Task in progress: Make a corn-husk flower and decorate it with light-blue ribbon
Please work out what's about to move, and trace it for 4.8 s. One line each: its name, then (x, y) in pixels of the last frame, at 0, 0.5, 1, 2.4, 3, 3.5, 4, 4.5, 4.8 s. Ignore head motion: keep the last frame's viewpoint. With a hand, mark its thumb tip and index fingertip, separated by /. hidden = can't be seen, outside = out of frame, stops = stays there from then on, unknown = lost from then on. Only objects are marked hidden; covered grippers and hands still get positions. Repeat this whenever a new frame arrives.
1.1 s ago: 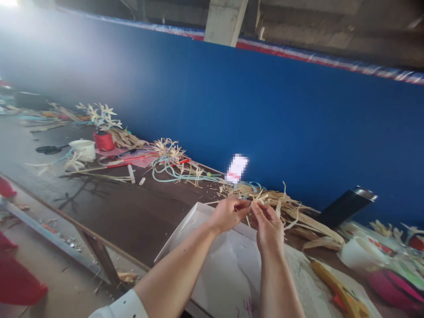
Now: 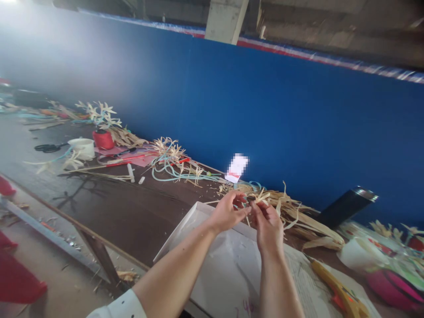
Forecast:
corn-husk flower: (256, 201) (257, 199) (241, 203) (241, 201) (244, 200) (250, 199) (250, 199) (248, 197) (245, 196)
left hand: (250, 208)/(247, 197) (240, 192)/(240, 188) (242, 195)/(239, 198) (235, 190)/(233, 197) (234, 188)/(233, 194) (235, 192)/(235, 199) (246, 203)/(247, 199) (248, 204)/(246, 200) (245, 201)/(245, 201)
right hand: (255, 204)/(254, 204) (253, 203)/(253, 203) (238, 208)/(239, 208) (241, 205)/(241, 204) (243, 205)/(242, 203) (247, 204)/(246, 202) stops

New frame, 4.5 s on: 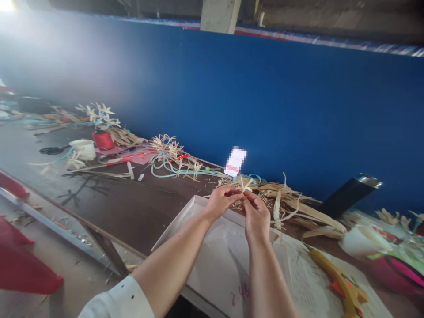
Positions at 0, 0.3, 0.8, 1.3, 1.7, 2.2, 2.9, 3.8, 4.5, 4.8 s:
left hand: (243, 195)/(242, 191) (241, 192)/(241, 192) (237, 191)/(237, 195) (238, 191)/(239, 192) (240, 194)/(240, 194) (241, 196)/(243, 196) (239, 195)/(242, 195) (233, 190)/(234, 190) stops

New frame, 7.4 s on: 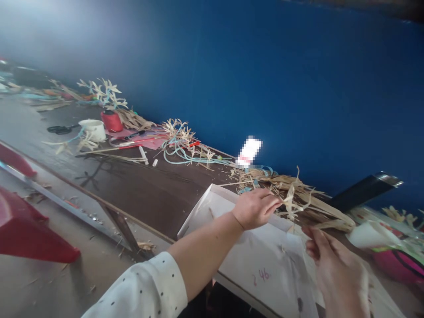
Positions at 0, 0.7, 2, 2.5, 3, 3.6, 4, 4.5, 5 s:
corn-husk flower: (286, 201) (284, 181) (251, 164) (255, 174) (262, 174) (264, 178) (264, 182) (268, 183) (269, 185)
left hand: (280, 208)/(282, 204) (270, 189)/(276, 184) (247, 168)/(248, 168) (251, 177)/(250, 178) (259, 175)/(256, 176) (262, 181)/(259, 181) (263, 181)/(258, 181) (267, 185)/(263, 184) (273, 190)/(265, 187)

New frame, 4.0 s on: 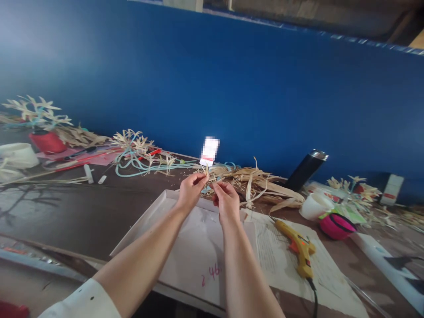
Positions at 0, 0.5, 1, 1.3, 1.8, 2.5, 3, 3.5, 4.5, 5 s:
corn-husk flower: (211, 178) (215, 178) (216, 179) (215, 179) (207, 172) (203, 171) (203, 171) (206, 172) stops
narrow corn-husk strip: hidden hidden hidden hidden hidden (227, 181) (231, 165) (214, 166) (208, 175) (207, 174)
left hand: (208, 177)/(208, 177) (212, 180)/(211, 180) (217, 183)/(214, 182) (215, 183)/(212, 181) (204, 175)/(202, 176) (201, 174)/(200, 175) (201, 173)/(198, 174) (204, 174)/(202, 175) stops
right hand: (216, 182)/(216, 184) (218, 181)/(219, 183) (220, 181)/(221, 182) (218, 181)/(219, 180) (221, 190)/(222, 190) (232, 186)/(230, 190) (234, 177)/(233, 180) (217, 177)/(216, 175) (210, 184)/(210, 177) (211, 183)/(209, 174)

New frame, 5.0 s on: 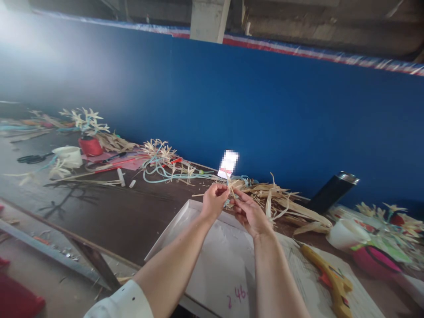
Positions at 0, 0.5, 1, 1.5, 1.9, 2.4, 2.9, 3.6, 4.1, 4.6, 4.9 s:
narrow corn-husk strip: (232, 189) (232, 189) (238, 183) (236, 186) (231, 188) (247, 182) hidden hidden hidden hidden hidden
right hand: (237, 199)/(233, 188) (234, 197)/(233, 188) (243, 196)/(243, 187) (238, 198)/(238, 189) (236, 199)/(234, 190) (246, 197)/(247, 189) (238, 193)/(236, 190) (241, 192)/(239, 193) stops

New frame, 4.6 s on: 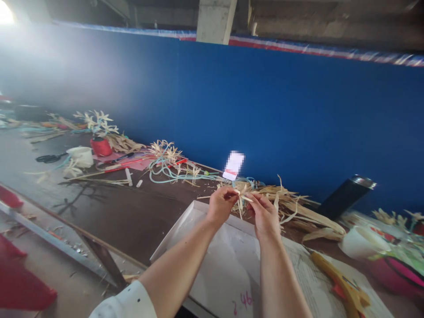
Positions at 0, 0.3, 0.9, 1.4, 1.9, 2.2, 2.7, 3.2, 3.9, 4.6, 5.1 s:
right hand: (249, 194)/(247, 194) (249, 195)/(247, 194) (250, 195)/(249, 193) (252, 195)/(251, 193) stops

